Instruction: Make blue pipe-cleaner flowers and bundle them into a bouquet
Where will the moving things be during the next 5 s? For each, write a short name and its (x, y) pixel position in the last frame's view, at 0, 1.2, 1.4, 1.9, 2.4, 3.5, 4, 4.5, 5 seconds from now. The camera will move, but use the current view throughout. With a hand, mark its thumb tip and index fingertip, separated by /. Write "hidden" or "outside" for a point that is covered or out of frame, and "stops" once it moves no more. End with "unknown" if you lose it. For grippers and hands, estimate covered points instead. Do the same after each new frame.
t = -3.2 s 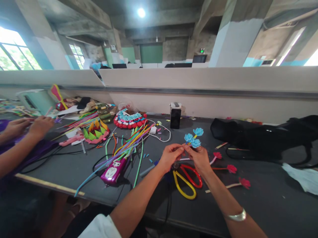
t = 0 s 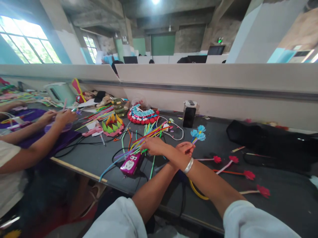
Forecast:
bunch of blue pipe-cleaner flowers: (197, 136) (195, 134) (194, 134) (191, 132) (193, 132) (194, 134) (194, 133) (193, 130) (194, 132)
pair of bright green pipe cleaners: (144, 151) (169, 127) (193, 140) (205, 161) (200, 162) (204, 169) (210, 161) (202, 148) (164, 149)
right hand: (148, 150)/(140, 150) (187, 105)/(184, 109) (222, 102)/(221, 108) (212, 135)/(212, 135) (200, 147)/(202, 146) (191, 152)/(196, 145) (203, 147)/(204, 142) (196, 135)/(194, 129) (166, 126)/(168, 123)

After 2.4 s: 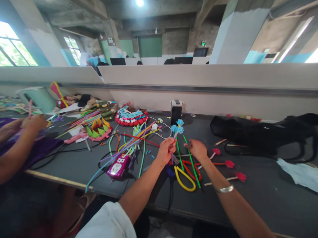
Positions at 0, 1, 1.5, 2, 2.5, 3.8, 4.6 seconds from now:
pair of bright green pipe cleaners: (187, 159) (189, 165) (194, 157) (173, 147) (147, 150) (134, 168) (131, 161)
right hand: (187, 144)/(189, 143) (178, 150)/(183, 143) (189, 144)/(190, 139) (175, 132)/(175, 127) (152, 127)/(154, 123) (143, 148)/(141, 147) (139, 134)/(142, 131)

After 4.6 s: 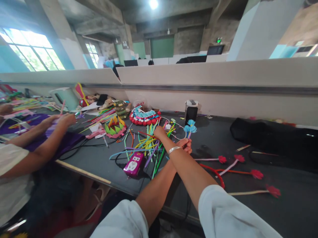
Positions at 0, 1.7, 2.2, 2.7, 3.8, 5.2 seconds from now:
bunch of blue pipe-cleaner flowers: (190, 129) (198, 133) stops
dark blue pipe cleaner: hidden (150, 124) (158, 98) (163, 71) (154, 121) (158, 122)
right hand: (153, 132)/(155, 130) (149, 122)/(151, 123) (159, 114)/(161, 113) (165, 108)/(165, 108) (151, 129)/(153, 130) (150, 133)/(152, 131)

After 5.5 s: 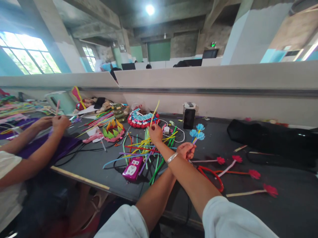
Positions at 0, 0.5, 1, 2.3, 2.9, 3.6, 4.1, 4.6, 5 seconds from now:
bunch of blue pipe-cleaner flowers: (197, 134) (193, 133) (188, 131) (185, 130) (185, 130) (194, 134) (202, 136) (208, 139) (209, 140)
pale yellow-green pipe cleaner: (152, 120) (172, 102) (195, 150) (188, 158) (205, 188) (222, 191) (226, 188) (227, 191) (227, 191)
left hand: (193, 145)/(195, 148) (191, 144)/(192, 146) (187, 142)/(189, 143) (186, 140)/(185, 142) (187, 141)/(186, 143) (193, 144)/(193, 146) (196, 146)/(196, 147) (199, 147)/(199, 151) (201, 148)/(199, 152)
right hand: (150, 127)/(151, 127) (164, 114)/(163, 113) (212, 164)/(211, 167) (199, 167)/(196, 164) (190, 157)/(189, 148) (201, 154)/(199, 148) (207, 153)/(202, 148) (208, 156)/(200, 148) (208, 157)/(200, 150)

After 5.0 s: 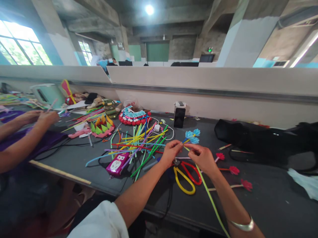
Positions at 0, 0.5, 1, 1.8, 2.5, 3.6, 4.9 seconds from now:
bunch of blue pipe-cleaner flowers: (192, 138) (188, 135) (192, 138) (198, 142) (192, 138) (179, 131) (173, 129)
pale yellow-green pipe cleaner: (205, 185) (203, 182) (206, 188) (211, 187) (211, 186) (205, 167) (200, 151)
left hand: (184, 144)/(183, 149) (180, 143)/(180, 145) (182, 146)/(182, 147) (186, 150)/(185, 152) (185, 147)/(186, 147) (178, 141)/(180, 142) (174, 139)/(176, 139)
right hand: (191, 154)/(184, 147) (185, 149)/(184, 146) (186, 149)/(184, 148) (190, 150)/(188, 152) (190, 148)/(188, 144) (185, 149)/(186, 153) (177, 160)/(180, 163)

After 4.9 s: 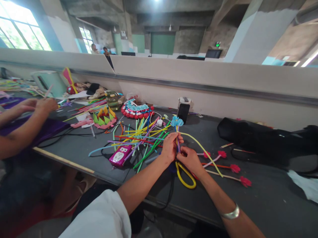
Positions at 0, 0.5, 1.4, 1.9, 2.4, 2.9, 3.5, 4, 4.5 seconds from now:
bunch of blue pipe-cleaner flowers: (177, 124) (176, 123) (197, 133) (198, 134) (198, 134) (197, 134) (200, 135) (200, 136) (196, 136)
pale yellow-green pipe cleaner: (203, 147) (203, 148) (219, 164) (221, 171) (221, 173) (222, 172) (224, 174) (223, 175) (228, 178)
left hand: (178, 134)/(179, 134) (177, 133)/(179, 134) (191, 142)/(190, 145) (190, 142)/(190, 142) (188, 142)/(191, 144) (190, 142)/(189, 145) (191, 144)/(193, 143) (190, 144)/(191, 147) (192, 147)/(192, 147)
right hand: (179, 155)/(182, 157) (178, 155)/(180, 158) (193, 141)/(192, 141) (193, 141)/(191, 141) (191, 141)/(191, 141) (191, 142)/(189, 142) (192, 141)/(190, 140) (192, 141)/(190, 144) (192, 142)/(191, 144)

